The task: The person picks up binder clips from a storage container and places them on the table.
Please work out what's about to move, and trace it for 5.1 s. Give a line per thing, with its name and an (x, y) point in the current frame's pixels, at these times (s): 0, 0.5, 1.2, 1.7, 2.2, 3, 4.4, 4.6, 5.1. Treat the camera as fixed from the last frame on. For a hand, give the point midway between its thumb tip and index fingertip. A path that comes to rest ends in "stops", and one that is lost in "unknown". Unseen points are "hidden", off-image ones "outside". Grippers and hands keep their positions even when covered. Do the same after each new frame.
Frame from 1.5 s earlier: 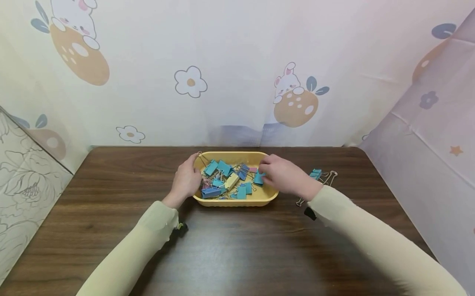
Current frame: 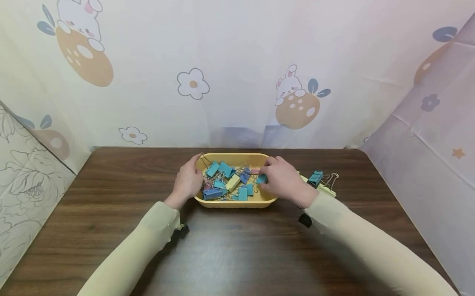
large teal binder clip: (262, 179) (274, 173) (275, 171) (265, 169) (266, 163) (280, 164) (311, 177) stops
right hand: (268, 183) (276, 178) (275, 173) (267, 174) (274, 177) (286, 176) (320, 179) (321, 179) (307, 174)

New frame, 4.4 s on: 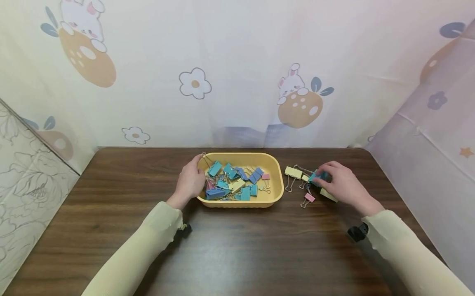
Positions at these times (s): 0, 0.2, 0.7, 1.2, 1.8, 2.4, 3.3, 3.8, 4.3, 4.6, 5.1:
small yellow binder clip: (261, 185) (261, 185) (261, 185) (261, 185) hidden hidden hidden (292, 179) (309, 199) (318, 210) hidden
right hand: (323, 179) (324, 179) (310, 174) (272, 183) (268, 188) (270, 188) (264, 180) (295, 180) (322, 207) stops

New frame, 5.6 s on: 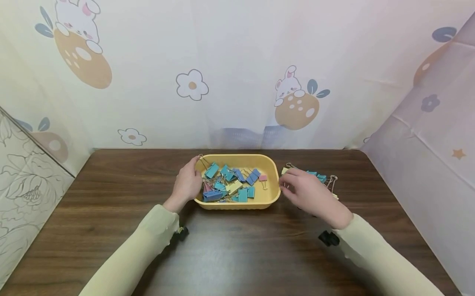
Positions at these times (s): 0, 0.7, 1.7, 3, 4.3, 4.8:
blue binder clip: (253, 177) (251, 176) (256, 174) (294, 197) hidden hidden
right hand: (288, 188) (255, 178) (259, 173) (301, 199) (266, 183) (264, 182)

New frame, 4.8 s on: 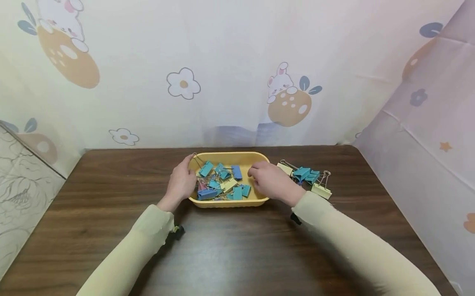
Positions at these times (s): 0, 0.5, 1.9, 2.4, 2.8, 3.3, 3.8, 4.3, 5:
small pink binder clip: hidden hidden (297, 174) (311, 190) stops
right hand: (259, 179) (261, 180) (301, 175) (318, 190) (317, 187) (292, 172) (253, 188) (252, 193) (255, 177)

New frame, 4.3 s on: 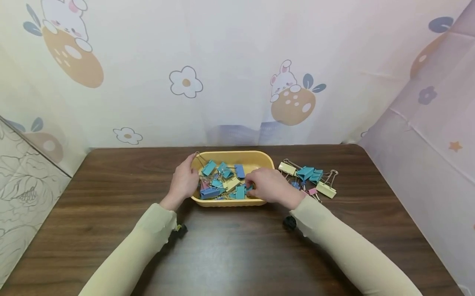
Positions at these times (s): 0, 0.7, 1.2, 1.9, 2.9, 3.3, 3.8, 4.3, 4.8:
medium teal binder clip: (250, 192) hidden hidden (315, 198) stops
large teal binder clip: (240, 192) (240, 192) (240, 192) (240, 192) (240, 192) (240, 192) (241, 193) (252, 189) (259, 179)
right hand: (254, 192) (258, 176) (300, 169) (317, 195) (269, 180) (248, 191) (249, 192) (254, 185) (267, 171)

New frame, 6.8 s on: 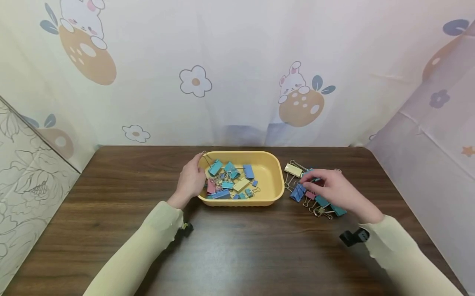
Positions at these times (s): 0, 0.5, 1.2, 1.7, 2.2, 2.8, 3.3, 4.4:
small teal binder clip: (249, 193) (249, 193) (250, 195) (244, 191) (275, 178) (305, 202) (304, 207) hidden
right hand: (310, 185) (260, 190) (258, 195) (259, 185) (294, 177) (322, 194) (320, 191) (264, 185)

